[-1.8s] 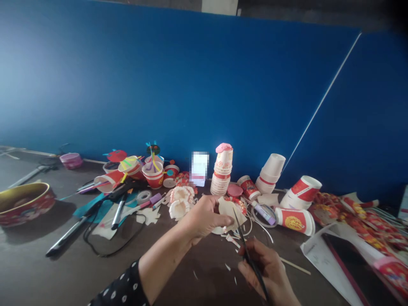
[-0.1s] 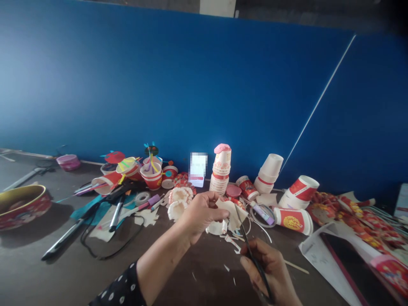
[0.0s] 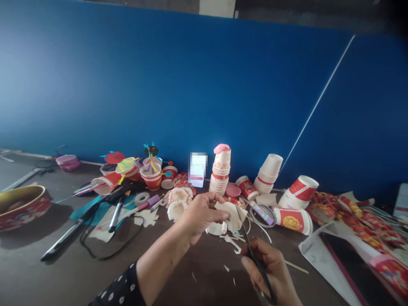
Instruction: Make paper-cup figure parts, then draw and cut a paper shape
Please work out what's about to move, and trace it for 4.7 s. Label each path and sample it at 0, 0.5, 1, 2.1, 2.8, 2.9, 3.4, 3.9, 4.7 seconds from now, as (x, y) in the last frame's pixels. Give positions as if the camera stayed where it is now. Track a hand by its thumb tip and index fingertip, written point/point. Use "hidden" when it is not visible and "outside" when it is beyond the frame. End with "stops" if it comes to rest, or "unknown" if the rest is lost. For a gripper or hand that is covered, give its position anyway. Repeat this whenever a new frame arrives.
white paper-cup cutout piece: (232, 215) (233, 221) (239, 226) (252, 230) (236, 218) (235, 218) (237, 222) (239, 223) (236, 220)
left hand: (231, 217)/(225, 205) (237, 216)/(231, 214) (240, 223)/(233, 224) (251, 229)/(238, 231) (236, 214)/(232, 212) (236, 213)/(232, 213) (237, 220)/(234, 219) (240, 220)/(235, 219) (239, 218)/(232, 217)
right hand: (239, 254)/(242, 259) (243, 255)/(245, 259) (246, 255)/(246, 257) (245, 251)/(242, 251) (246, 253)/(244, 251) (246, 254)/(244, 251) (245, 253)/(244, 252) stops

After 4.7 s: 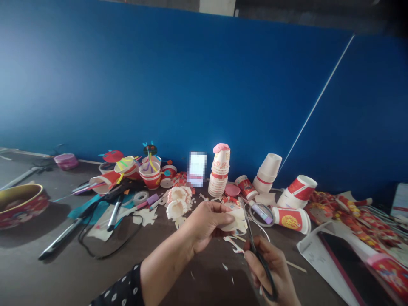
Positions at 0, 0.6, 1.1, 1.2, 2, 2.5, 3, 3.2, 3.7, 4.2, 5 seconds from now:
black-handled scissors: (254, 247) (253, 247) (252, 248) (251, 248) (247, 249) (249, 247) (247, 251) stops
white paper-cup cutout piece: (235, 219) (234, 219) (230, 215) (230, 215) (223, 210) (229, 205) (229, 202) (231, 203) (232, 204) (234, 204) (237, 206)
left hand: (238, 217)/(231, 216) (237, 216)/(230, 214) (230, 213)/(227, 210) (229, 212)/(227, 208) (223, 207)/(219, 192) (238, 214)/(237, 213) (236, 212)/(230, 211) (240, 215)/(232, 213) (240, 217)/(234, 212) (237, 217)/(232, 209) (228, 216)/(227, 202)
right hand: (244, 249)/(244, 253) (242, 250)/(245, 254) (241, 250)/(244, 258) (240, 251)/(244, 260) (234, 256)/(241, 262) (235, 249)/(240, 253) (233, 251)/(238, 257) (234, 251)/(239, 256) (236, 251)/(240, 256) (238, 252)/(242, 260) (235, 258)/(242, 265)

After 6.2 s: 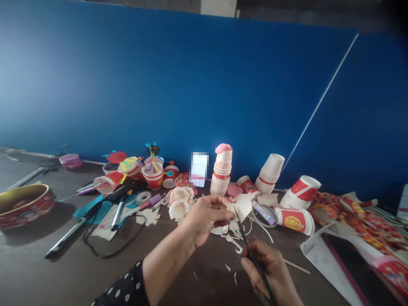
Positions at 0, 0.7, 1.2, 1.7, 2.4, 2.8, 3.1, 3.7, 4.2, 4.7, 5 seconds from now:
black-handled scissors: (249, 252) (251, 251) (252, 251) (253, 251) (255, 251) (257, 250) stops
white paper-cup cutout piece: (242, 206) (240, 207) (237, 206) (235, 207) (230, 210) (232, 212) (240, 217) (245, 221) (247, 224) stops
left hand: (237, 215)/(227, 208) (236, 206)/(232, 205) (235, 213)/(231, 212) (237, 214)/(230, 219) (238, 211)/(235, 212) (242, 215)/(238, 213) (245, 219)/(242, 219) (249, 222)/(244, 223) (250, 224)/(242, 227) stops
right hand: (236, 257)/(242, 261) (238, 260)/(244, 262) (242, 256)/(246, 262) (242, 257)/(245, 261) (242, 254)/(249, 262) (245, 251)/(250, 260) (246, 251)/(249, 259) (245, 252)/(248, 258) (244, 252)/(246, 255) (246, 250)/(249, 257) (245, 251)/(252, 258)

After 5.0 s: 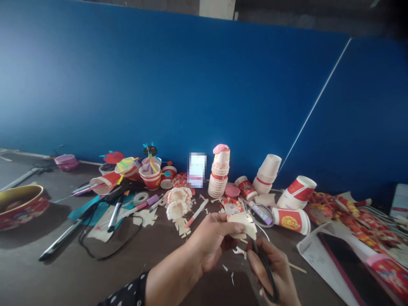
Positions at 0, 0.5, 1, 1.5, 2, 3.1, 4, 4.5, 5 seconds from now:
white paper-cup cutout piece: (244, 225) (244, 226) (244, 226) (244, 228) (243, 228) (235, 218) (232, 211) (233, 207) (234, 206)
left hand: (246, 226)/(240, 226) (247, 227)/(239, 228) (247, 228)/(241, 229) (249, 227)/(241, 228) (248, 229)/(241, 227) (241, 220)/(238, 221) (237, 215)/(234, 214) (235, 209)/(235, 210) (238, 214)/(235, 217)
right hand: (242, 250)/(249, 258) (243, 249)/(246, 255) (244, 248)/(246, 254) (243, 248)/(244, 248) (246, 247)/(244, 245) (245, 248)/(247, 257) (243, 252)/(246, 262) (236, 252)/(242, 258) (238, 251)/(242, 256)

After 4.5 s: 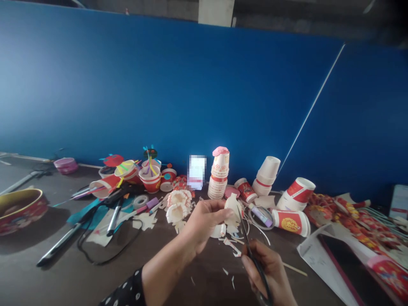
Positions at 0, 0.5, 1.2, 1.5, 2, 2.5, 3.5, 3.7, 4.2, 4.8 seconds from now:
black-handled scissors: (249, 252) (249, 253) (250, 253) (248, 250) (245, 249) (247, 249) (243, 247) stops
left hand: (235, 212)/(235, 212) (238, 216)/(235, 219) (237, 215)/(236, 219) (237, 213)/(234, 220) (233, 214)/(228, 220) (233, 213)/(227, 218) (227, 218)/(223, 222) (228, 217)/(224, 223) (217, 219)/(221, 217) (223, 217)/(221, 222)
right hand: (237, 255)/(242, 261) (238, 254)/(242, 259) (239, 255)/(242, 258) (237, 254)/(240, 257) (236, 252)/(238, 254) (238, 251)/(239, 254) (233, 250)/(238, 252) (233, 250)/(237, 253) (234, 247)/(238, 251) (231, 250)/(237, 253)

